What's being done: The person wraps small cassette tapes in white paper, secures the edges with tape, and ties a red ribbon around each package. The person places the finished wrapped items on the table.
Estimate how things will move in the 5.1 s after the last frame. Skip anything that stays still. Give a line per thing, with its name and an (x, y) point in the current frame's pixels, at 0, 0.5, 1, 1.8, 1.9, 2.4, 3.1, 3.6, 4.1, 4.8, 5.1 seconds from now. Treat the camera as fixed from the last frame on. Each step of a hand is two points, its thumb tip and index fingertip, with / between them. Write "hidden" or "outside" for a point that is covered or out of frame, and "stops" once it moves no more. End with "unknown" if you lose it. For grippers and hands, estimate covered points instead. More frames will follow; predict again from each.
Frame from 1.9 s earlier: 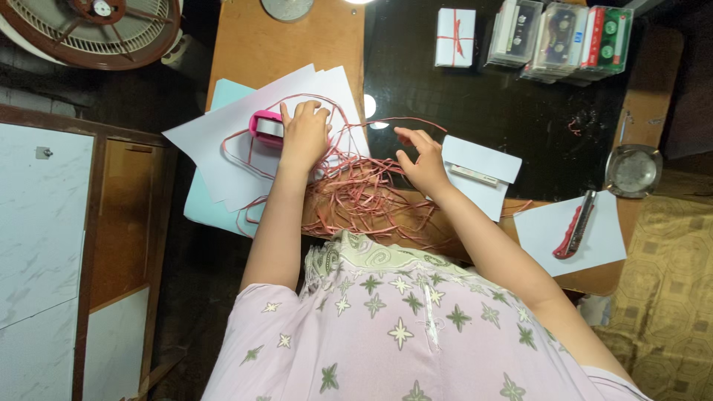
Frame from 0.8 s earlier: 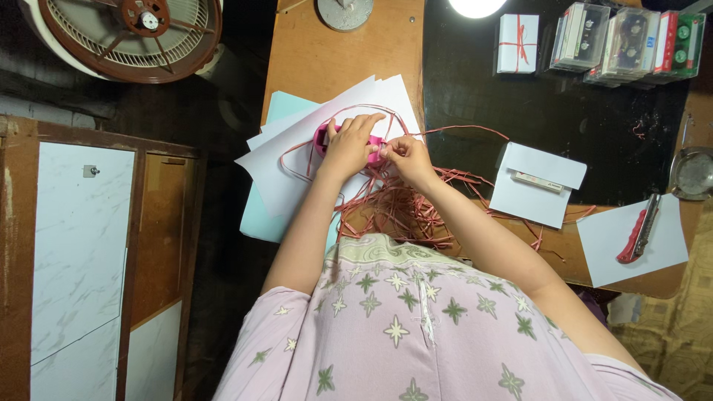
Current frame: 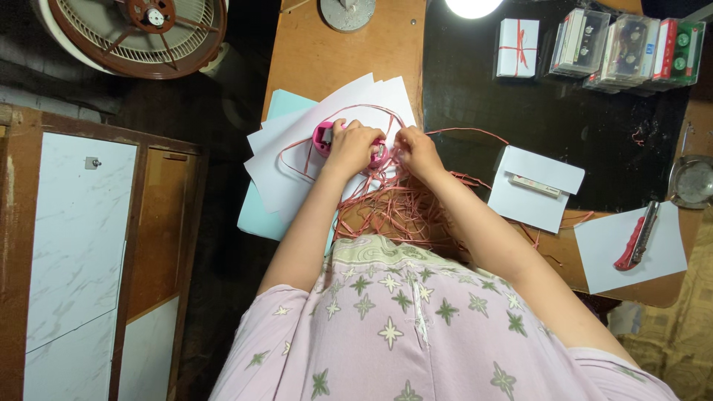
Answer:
white paper wrapper with cassette: (534, 188) (534, 188) (534, 188) (512, 170) (514, 169) (538, 163) (526, 160) (509, 155) (516, 157) (510, 159) (509, 158)
left hand: (378, 149)/(383, 139) (417, 134)/(414, 131) (459, 146)/(453, 143) (467, 196)/(478, 185) (469, 195)/(476, 189) (506, 154)/(500, 145) (501, 151)/(500, 146) (460, 139)/(444, 142) (481, 167)/(490, 150) (489, 194)/(498, 164) (491, 196)/(495, 164)
right hand: (396, 150)/(399, 141) (432, 143)/(426, 131) (472, 148)/(473, 140) (554, 164)/(557, 155) (562, 164)/(566, 154) (567, 166)/(573, 154) (507, 159)/(527, 128) (505, 154)/(521, 122) (504, 155)/(519, 126) (510, 160)/(504, 153) (511, 160)/(505, 151)

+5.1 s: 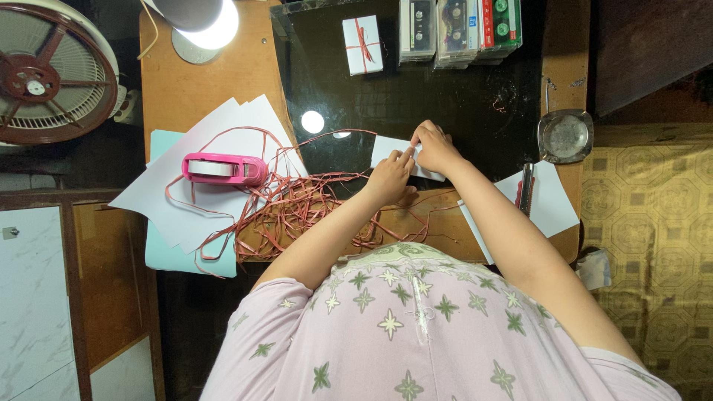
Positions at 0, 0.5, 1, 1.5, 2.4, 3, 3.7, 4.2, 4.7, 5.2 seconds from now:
white paper wrapper with cassette: (405, 156) (407, 152) (405, 151) (418, 155) (425, 151) (413, 151) (409, 170) (415, 165) (413, 171) (413, 184)
left hand: (412, 192)/(408, 161) (410, 192)/(410, 154) (405, 195)/(408, 156) (402, 176)/(414, 139) (413, 152)/(405, 137) (400, 135)/(400, 115) (395, 127)/(403, 127) (407, 149)/(406, 136) (411, 160)/(409, 148) (410, 168)/(411, 149)
right hand: (423, 154)/(416, 146) (424, 150)/(416, 141) (413, 138)/(415, 140) (433, 131)/(432, 126) (440, 151)/(450, 129) (429, 154)/(441, 118) (425, 167)/(427, 141) (430, 163)/(434, 138) (432, 148)/(430, 150) (432, 151)/(430, 150)

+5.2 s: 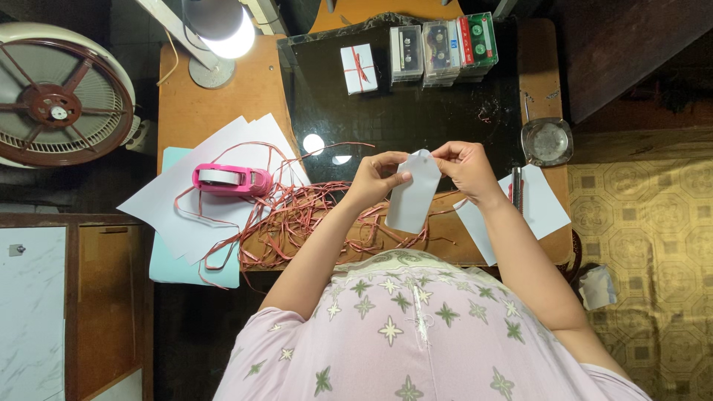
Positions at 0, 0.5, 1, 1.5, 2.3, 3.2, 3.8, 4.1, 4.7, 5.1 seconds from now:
white paper wrapper with cassette: (413, 192) (418, 194) (415, 181) (413, 182) (410, 171) (409, 186) stops
left hand: (410, 177)/(410, 160) (414, 181)/(398, 124) (413, 183)/(406, 128) (412, 180)/(405, 136) (406, 174)/(402, 144) (406, 164)/(404, 165) (403, 160)/(399, 159) (405, 162)/(396, 158) (404, 157)/(398, 153) (405, 157)/(400, 162)
right hand: (430, 161)/(428, 159) (433, 151)/(430, 148) (432, 156)/(427, 150) (420, 157)/(411, 138) (420, 167)/(420, 166) (424, 162)/(424, 163) (418, 163)/(420, 166) stops

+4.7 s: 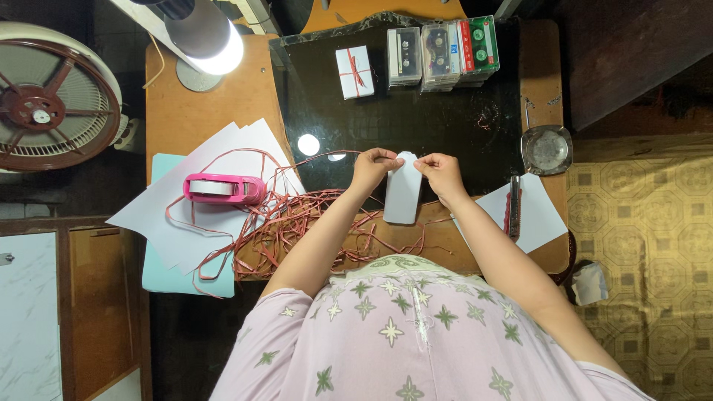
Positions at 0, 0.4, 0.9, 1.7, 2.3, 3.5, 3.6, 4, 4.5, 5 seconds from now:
white paper wrapper with cassette: (403, 188) (402, 191) (402, 197) (396, 206) (395, 192) (399, 197) (400, 197) (399, 194) (402, 181) (401, 184)
left hand: (401, 161)/(395, 157) (401, 161)/(397, 165) (397, 171)/(393, 169) (399, 177)/(399, 179) (407, 177)/(407, 160) (395, 165)/(400, 154) (395, 166)/(398, 155) (395, 162)/(393, 152) (362, 149)/(352, 129) (397, 167)/(398, 160)
right hand: (415, 163)/(415, 164) (414, 167)/(414, 166) (410, 171)/(411, 169) (409, 182)/(410, 179) (416, 169)/(415, 150) (411, 168)/(407, 156) (411, 168)/(407, 156) (412, 165)/(409, 153) (414, 164)/(412, 153) (407, 172)/(403, 163)

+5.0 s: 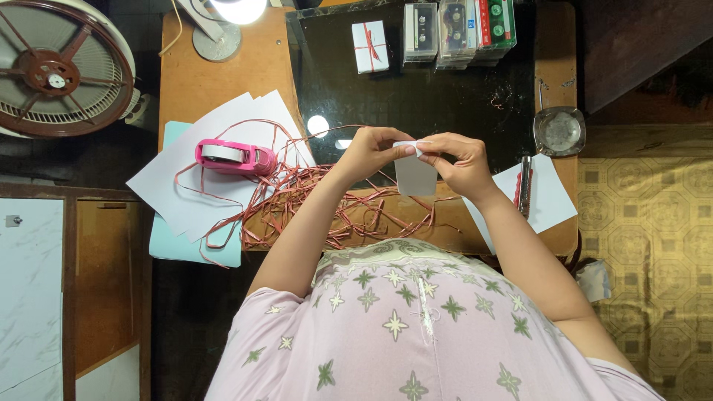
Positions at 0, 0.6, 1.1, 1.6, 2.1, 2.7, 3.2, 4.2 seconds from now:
white paper wrapper with cassette: (416, 168) (404, 175) (381, 178) (306, 206) (291, 214) stops
pink tape dispenser: (235, 157) (235, 157) (235, 157) (235, 157) (235, 157) (235, 157) (250, 179) (250, 177)
left hand: (412, 151)/(413, 144) (391, 159)/(401, 142) (378, 156)/(379, 152) (299, 181)/(299, 180) (284, 191)/(284, 190) (286, 192)/(285, 191) (296, 192)/(289, 190) (289, 187)/(288, 188)
right hand: (422, 156)/(419, 147) (407, 157)/(414, 125) (391, 159)/(413, 107) (334, 168)/(332, 164) (314, 174)/(314, 160) (322, 172)/(321, 167) (326, 177)/(333, 165) (325, 183)/(323, 167)

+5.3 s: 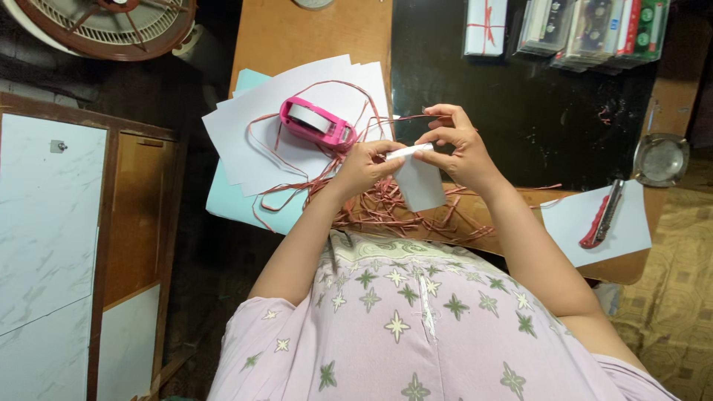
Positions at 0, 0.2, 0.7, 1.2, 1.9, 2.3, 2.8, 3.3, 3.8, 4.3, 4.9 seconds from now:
white paper wrapper with cassette: (418, 176) (437, 172) (467, 121) (475, 112) (473, 109) (477, 140) (473, 160) (445, 138) (483, 140) (480, 139) (473, 164)
left hand: (400, 162)/(406, 153) (414, 165)/(420, 154) (436, 136)/(437, 123) (449, 131)/(448, 114) (453, 136)/(452, 110) (450, 140)/(454, 129) (448, 150)/(452, 141) (413, 118)/(419, 121) (466, 151)/(463, 128) (471, 133)/(462, 100) (469, 136)/(469, 134)
right hand: (418, 157)/(419, 144) (435, 153)/(435, 136) (460, 135)/(478, 102) (461, 128)/(488, 100) (458, 127)/(508, 89) (458, 133)/(468, 117) (455, 151)/(463, 117) (508, 163)/(518, 102) (484, 152)/(496, 124) (487, 151)/(517, 112) (484, 169)/(497, 142)

